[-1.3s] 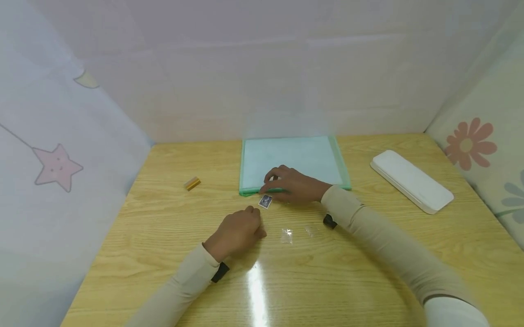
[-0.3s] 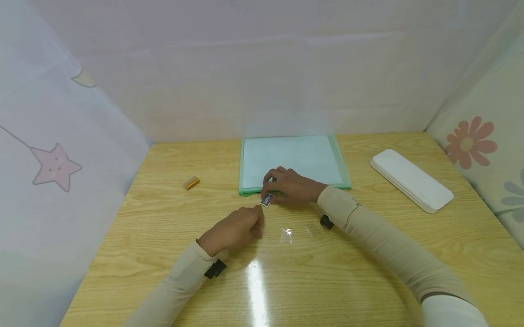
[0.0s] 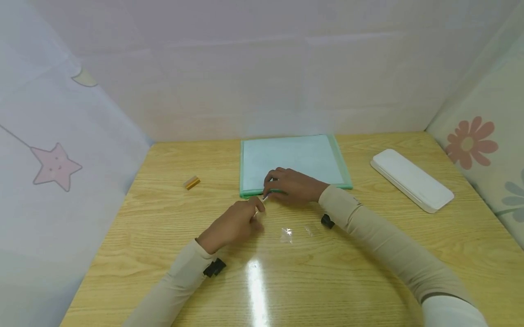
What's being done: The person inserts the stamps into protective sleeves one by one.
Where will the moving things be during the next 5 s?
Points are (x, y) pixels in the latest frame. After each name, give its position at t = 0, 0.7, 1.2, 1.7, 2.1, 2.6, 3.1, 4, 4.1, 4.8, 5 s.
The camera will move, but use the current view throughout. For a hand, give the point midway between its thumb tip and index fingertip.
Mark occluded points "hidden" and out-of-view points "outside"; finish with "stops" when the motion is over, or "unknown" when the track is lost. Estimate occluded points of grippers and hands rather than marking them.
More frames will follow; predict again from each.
dark purple stamp: (265, 198) (272, 184) (277, 172) (273, 175) (268, 178) (265, 180) (263, 180) (263, 185) (263, 186) (260, 189) (259, 191)
clear plastic sleeve: (257, 213) (250, 204) (248, 201) (247, 199) (246, 196) (257, 192) stops
left hand: (257, 219) (255, 208) (254, 200) stops
right hand: (262, 198) (264, 182) (269, 172) (268, 173) (267, 176) (265, 179) (262, 179) (262, 183) (262, 184) (259, 185) (258, 188)

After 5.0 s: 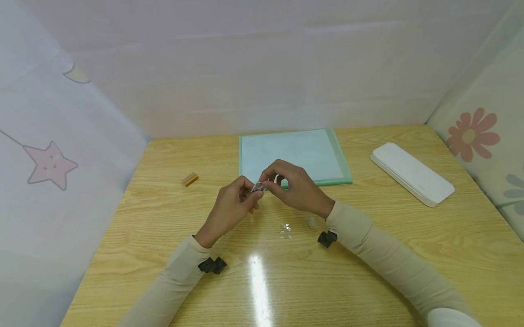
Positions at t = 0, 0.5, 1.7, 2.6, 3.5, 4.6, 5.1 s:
dark purple stamp: (258, 187) (256, 187) (261, 203) (259, 217) stops
clear plastic sleeve: (257, 188) (257, 188) (261, 204) (259, 219) hidden hidden hidden
clear plastic sleeve: (285, 231) (285, 231) (285, 231) (285, 231) (274, 237) (279, 223) (271, 205)
left hand: (253, 194) (252, 194) (251, 202) (254, 216) (268, 244) (272, 221) (269, 205)
right hand: (257, 184) (256, 184) (267, 178) (280, 192) stops

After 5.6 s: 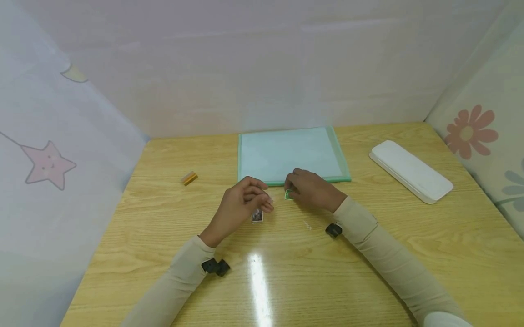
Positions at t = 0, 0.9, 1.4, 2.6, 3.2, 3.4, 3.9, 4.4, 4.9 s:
green stamp: (288, 194) (272, 174) (269, 178) (267, 183) (265, 184) (265, 184) (266, 186) (270, 192) (273, 191)
clear plastic sleeve: (267, 200) (259, 185) (260, 187) (262, 185) (262, 185) (262, 185) (264, 186) (269, 192) (272, 191)
left hand: (260, 193) (249, 185) (249, 184) (251, 184) (254, 187) (255, 187) (256, 189) (262, 196) (263, 198)
right hand: (281, 193) (272, 177) (269, 181) (267, 184) (264, 183) (263, 183) (264, 184) (264, 187) (267, 188)

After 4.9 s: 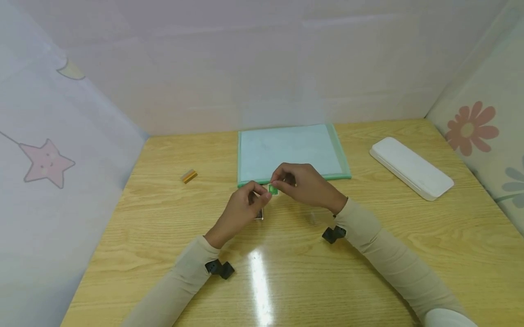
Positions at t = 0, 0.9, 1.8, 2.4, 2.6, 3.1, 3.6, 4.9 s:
green stamp: (273, 189) (283, 207) stops
pale orange stamp: hidden hidden (309, 188) (310, 188) (310, 188) (309, 188) hidden (283, 170)
clear plastic sleeve: (272, 189) (283, 208) stops
clear plastic sleeve: (311, 220) (311, 220) (309, 226) (297, 238) (294, 239) hidden hidden (268, 186)
left hand: (262, 195) (266, 202) (296, 243) (287, 244) (286, 240) (282, 241) (281, 234) (260, 187)
right hand: (267, 186) (293, 182) (302, 188) (301, 189) (303, 188) (303, 189) (302, 187) (281, 170)

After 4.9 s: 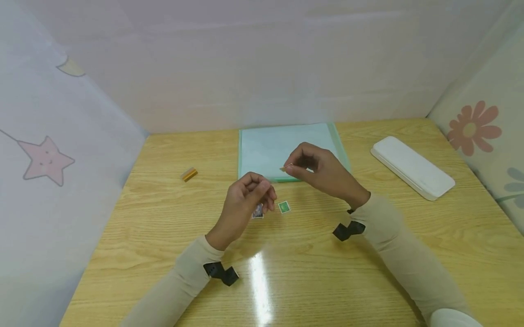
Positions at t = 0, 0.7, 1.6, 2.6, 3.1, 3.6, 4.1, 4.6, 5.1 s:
pale orange stamp: (284, 169) (277, 173) (275, 178) (274, 180) (275, 180) (275, 180) (275, 179) (272, 179) (268, 178)
right hand: (282, 169) (275, 173) (274, 177) (273, 179) (275, 177) (273, 176) (273, 174) (271, 177) (271, 178)

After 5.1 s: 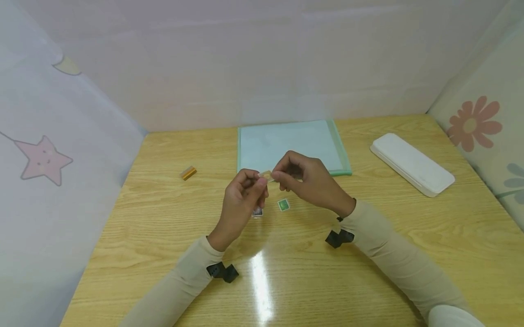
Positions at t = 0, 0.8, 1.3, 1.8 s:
pale orange stamp: (267, 176) (264, 177) (270, 185) (304, 188)
clear plastic sleeve: (264, 176) (263, 177) (270, 186) (304, 189)
left hand: (257, 182) (259, 183) (265, 192) (268, 191)
right hand: (269, 176) (266, 180) (267, 179) (296, 179)

